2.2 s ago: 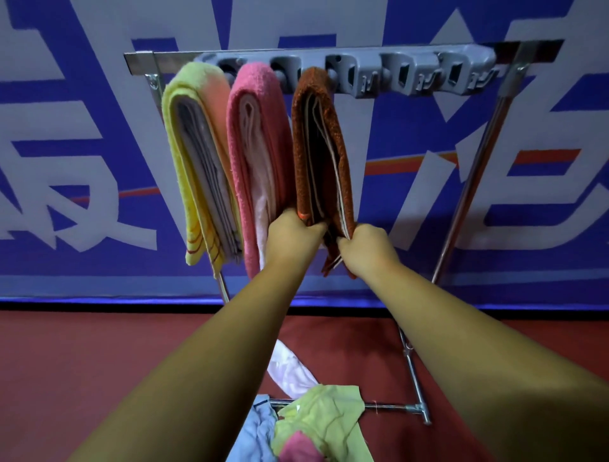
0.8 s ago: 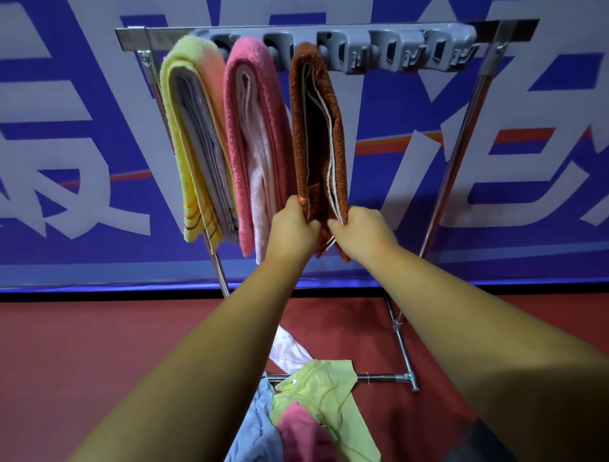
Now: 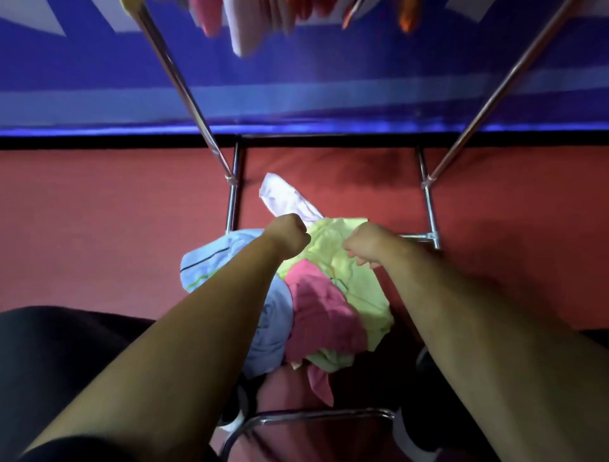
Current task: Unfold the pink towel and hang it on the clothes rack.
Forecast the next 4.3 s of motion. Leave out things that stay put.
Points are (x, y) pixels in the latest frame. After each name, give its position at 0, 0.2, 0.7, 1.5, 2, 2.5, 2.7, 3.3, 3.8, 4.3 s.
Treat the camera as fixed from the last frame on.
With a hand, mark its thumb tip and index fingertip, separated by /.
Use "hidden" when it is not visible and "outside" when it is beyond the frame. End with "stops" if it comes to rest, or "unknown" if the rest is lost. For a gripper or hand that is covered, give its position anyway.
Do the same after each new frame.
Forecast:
pink towel: (319, 314) (319, 314) (315, 301) (309, 320) outside hidden hidden outside outside outside
left hand: (302, 240)/(298, 245) (306, 271)/(301, 268) (315, 304)/(309, 282) (311, 218)/(308, 214) (331, 168)/(310, 124) (319, 218)/(326, 222) (319, 245)/(345, 232) (312, 205)/(309, 153) (304, 211)/(299, 195) (317, 217)/(291, 219)
right hand: (350, 248)/(351, 256) (348, 281)/(351, 287) (338, 302)/(329, 282) (324, 217)/(322, 210) (364, 147)/(354, 139) (371, 202)/(387, 186) (374, 198)/(391, 182) (343, 178)/(343, 160) (345, 187)/(339, 157) (377, 139)/(377, 147)

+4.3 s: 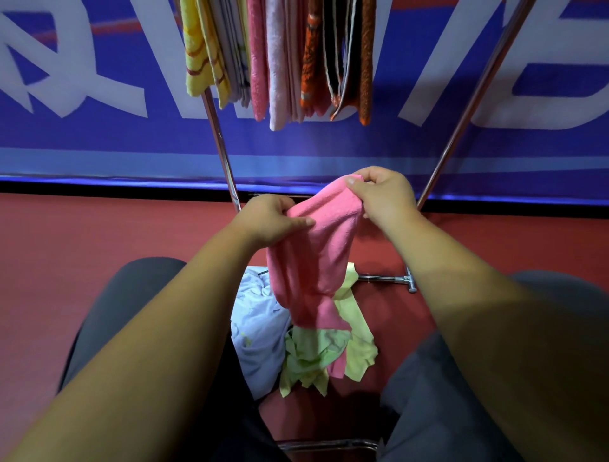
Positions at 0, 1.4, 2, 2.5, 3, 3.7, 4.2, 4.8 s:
pink towel: (312, 255) (320, 245) (330, 250) (325, 259) (322, 272) (321, 276) (321, 278) (318, 256)
left hand: (312, 222)/(295, 225) (285, 229)/(267, 228) (291, 204)/(281, 230) (296, 226)/(292, 229) (312, 232)/(317, 229) (316, 227)/(314, 216) (314, 224)/(307, 215) (304, 220)/(301, 212)
right hand: (350, 179)/(350, 184) (369, 173)/(370, 181) (389, 186)/(387, 194) (351, 203)/(345, 199) (316, 215)/(312, 224) (322, 215)/(317, 223) (318, 224)/(311, 226) (325, 195)/(317, 193)

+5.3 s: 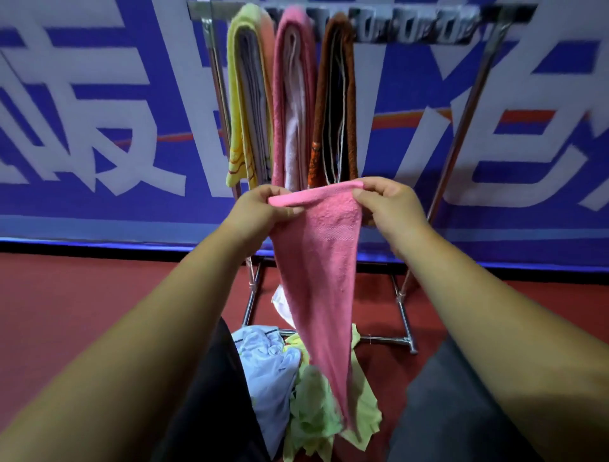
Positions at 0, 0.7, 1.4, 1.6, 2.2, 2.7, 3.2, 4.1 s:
pink towel: (321, 281) (316, 185) (309, 192) (309, 204) (316, 209) (312, 197) (318, 198) (333, 177)
left hand: (300, 214)/(292, 202) outside outside outside outside outside outside outside
right hand: (354, 196)/(346, 189) outside outside outside outside outside outside (316, 71)/(325, 63)

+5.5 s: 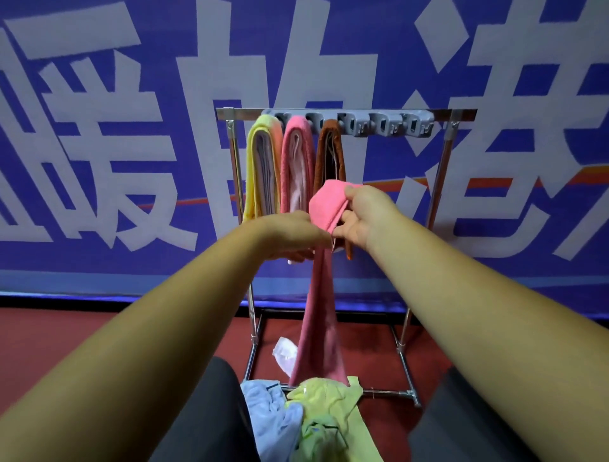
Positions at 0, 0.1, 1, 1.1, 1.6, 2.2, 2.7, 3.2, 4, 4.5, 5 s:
pink towel: (323, 271) (320, 268) (311, 258) (308, 248) (353, 166) (357, 173) (349, 183) (340, 193) (348, 186) (318, 188) (316, 184)
left hand: (329, 244)/(322, 250) (340, 245)/(331, 245) (325, 176)/(325, 175) (317, 170)/(317, 168) (305, 117)/(305, 118) (315, 118)/(316, 115) (310, 126)/(314, 121) (320, 168)/(322, 163) (313, 196)/(312, 191) (315, 214)/(323, 208) (310, 207)/(309, 201)
right hand: (343, 194)/(336, 192) (344, 191)/(339, 192) (333, 201)/(343, 202) (340, 188)/(334, 194) (365, 113)/(359, 121) (363, 112)/(366, 119) (357, 128)/(360, 128) (345, 177)/(348, 176) (352, 200)/(355, 206) (332, 215)/(333, 210) (344, 208)/(343, 202)

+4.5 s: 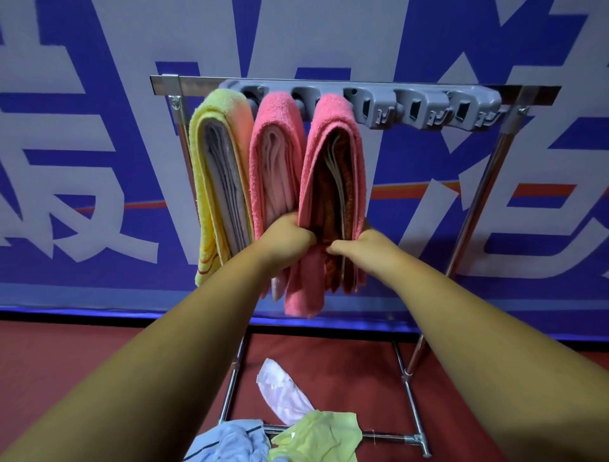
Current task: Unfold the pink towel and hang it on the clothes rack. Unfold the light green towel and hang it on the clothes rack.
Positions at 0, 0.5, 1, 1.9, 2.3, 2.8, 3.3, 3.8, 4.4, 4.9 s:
pink towel: (312, 191) (310, 189) (316, 206) (333, 118) stops
left hand: (306, 246)/(319, 237) (299, 235)/(298, 223) (311, 291)/(312, 300) (291, 460)/outside outside outside (315, 442)/(313, 439) (311, 370)/(313, 344) (304, 353)/(323, 333) (284, 314)/(336, 280)
right hand: (331, 248)/(333, 238) (349, 238)/(349, 228) (331, 298)/(345, 278) (336, 460)/outside outside outside (334, 423)/(329, 412) (333, 377)/(336, 374) (350, 381)/(370, 370) (335, 369)/(332, 319)

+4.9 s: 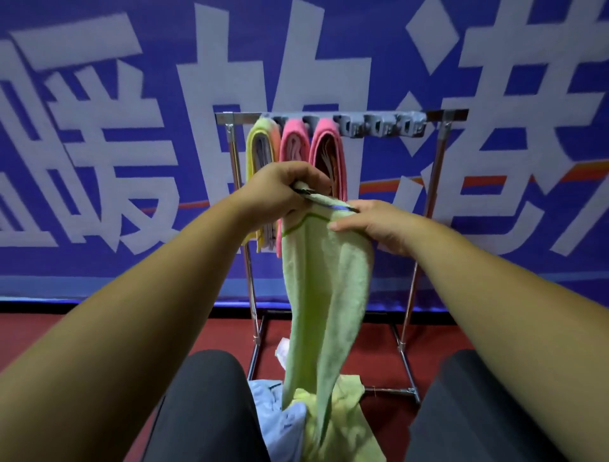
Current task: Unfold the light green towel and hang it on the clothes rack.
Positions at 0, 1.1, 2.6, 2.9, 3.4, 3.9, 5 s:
light green striped towel: (324, 295) (310, 278) (306, 272) (304, 263) (305, 254) (305, 268) (315, 240)
left hand: (304, 206)/(326, 185) (296, 166)/(279, 160) (293, 152)/(297, 149) (300, 137)/(308, 143) (307, 141)/(310, 133) (313, 145)/(313, 138) (267, 132)/(275, 144)
right hand: (327, 229)/(327, 221) (340, 178)/(342, 174) (315, 149)/(311, 148) (315, 143)/(317, 138) (316, 147)/(325, 143) (311, 153)/(325, 163) (351, 129)/(358, 138)

